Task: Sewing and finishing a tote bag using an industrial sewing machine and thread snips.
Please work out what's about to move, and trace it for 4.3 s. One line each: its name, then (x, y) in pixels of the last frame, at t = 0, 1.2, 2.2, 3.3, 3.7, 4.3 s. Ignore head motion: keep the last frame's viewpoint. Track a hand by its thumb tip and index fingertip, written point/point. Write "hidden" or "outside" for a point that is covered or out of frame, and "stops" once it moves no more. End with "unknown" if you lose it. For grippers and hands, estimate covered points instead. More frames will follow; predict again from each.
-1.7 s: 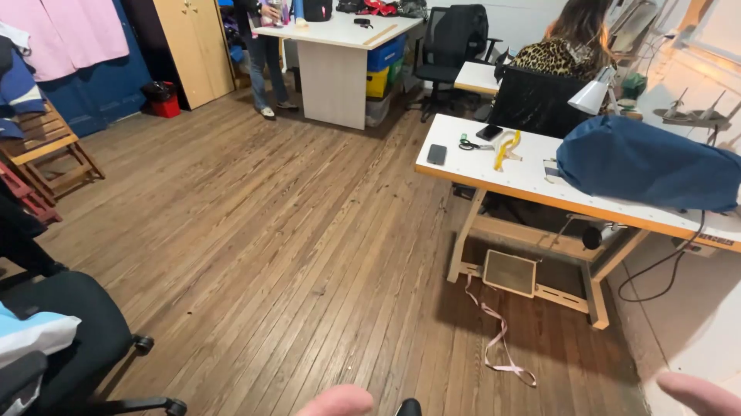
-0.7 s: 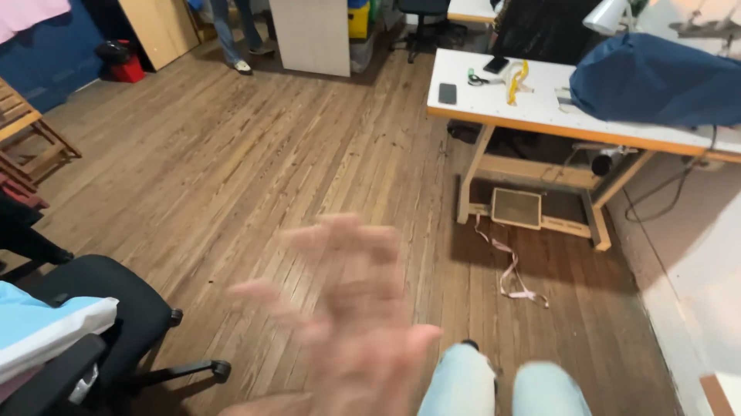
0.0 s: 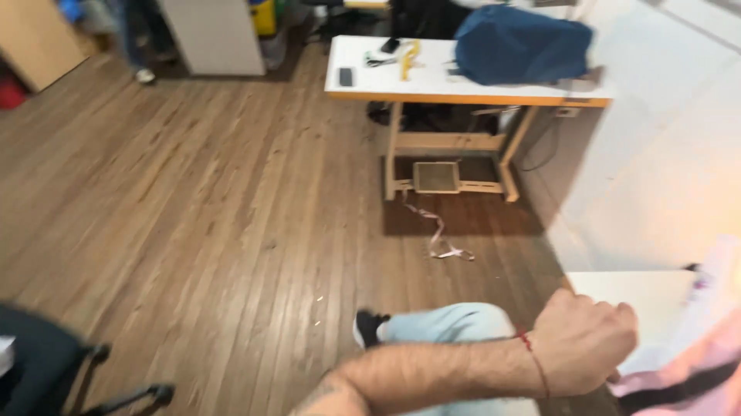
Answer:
black thread snips: hidden (672, 410) (648, 411) outside (633, 411) outside
left hand: (610, 367)/(605, 327) (640, 402)/(624, 396) (633, 403)/(627, 401) (608, 402)/(602, 401) stops
right hand: (723, 304)/(705, 298) (691, 403)/outside (660, 399)/outside outside (623, 410)/outside outside

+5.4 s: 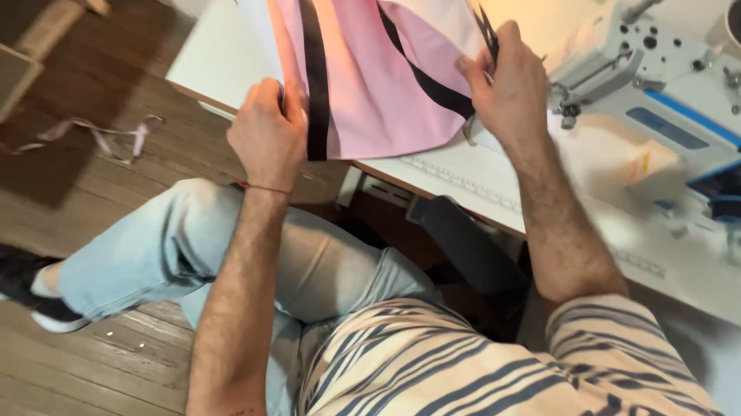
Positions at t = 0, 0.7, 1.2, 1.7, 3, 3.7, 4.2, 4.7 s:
pink tote bag with black straps: (376, 64) (303, 56) outside outside (123, 331) (62, 365) (12, 370) outside
black thread snips: (489, 37) (501, 67) hidden hidden hidden hidden (224, 176) (139, 214)
left hand: (297, 81)/(279, 105) (89, 148)/(115, 170) outside outside outside (221, 281)/(207, 274) (155, 293)/(158, 287) (175, 389)/(146, 391)
right hand: (461, 60)/(493, 54) (459, 55)/(483, 77) unknown

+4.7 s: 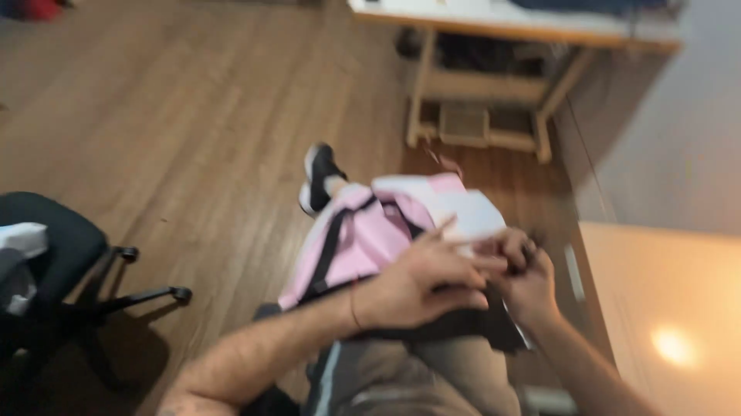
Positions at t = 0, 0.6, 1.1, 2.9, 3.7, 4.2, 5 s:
pink tote bag with black straps: (394, 237) (390, 254) (409, 255) (395, 254) (392, 274) (398, 273) (393, 268)
black thread snips: (529, 250) (560, 255) (541, 297) (545, 287) hidden hidden (567, 270)
left hand: (477, 309)/(473, 294) (465, 297)/(469, 282) (464, 314)/(475, 299) (471, 334)/(476, 323) (463, 341)/(477, 330) (467, 347)/(483, 338) (471, 350)/(481, 341)
right hand: (478, 267)/(505, 263) (561, 268)/(549, 275) (539, 307)/(540, 307) (532, 302)/(515, 291) unknown

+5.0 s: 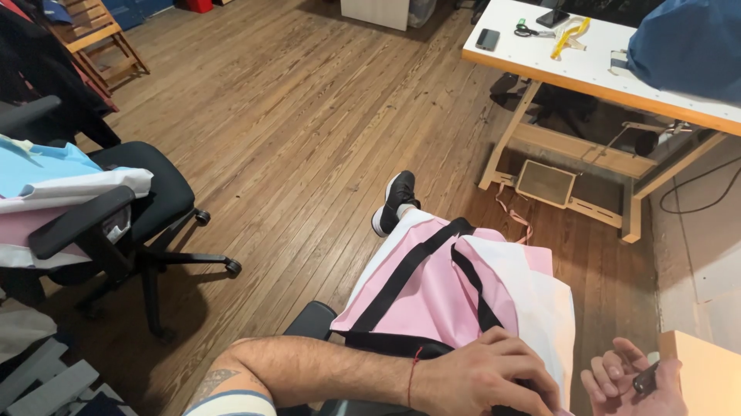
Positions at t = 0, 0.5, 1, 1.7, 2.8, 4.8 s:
pink tote bag with black straps: (454, 310) (466, 299) (496, 301) (488, 298) (477, 298) (447, 292)
black thread snips: (648, 377) (636, 386) (616, 402) (583, 401) (614, 405) hidden
left hand: outside (546, 391)/(547, 382) (538, 374)/(551, 367) (541, 368)/(552, 362) (551, 372)/(560, 373) (478, 354)/(480, 350)
right hand: (683, 363)/(616, 345) (693, 367)/(652, 360) (596, 407)/(606, 387) (564, 400)/outside (591, 396)/(625, 414) unknown

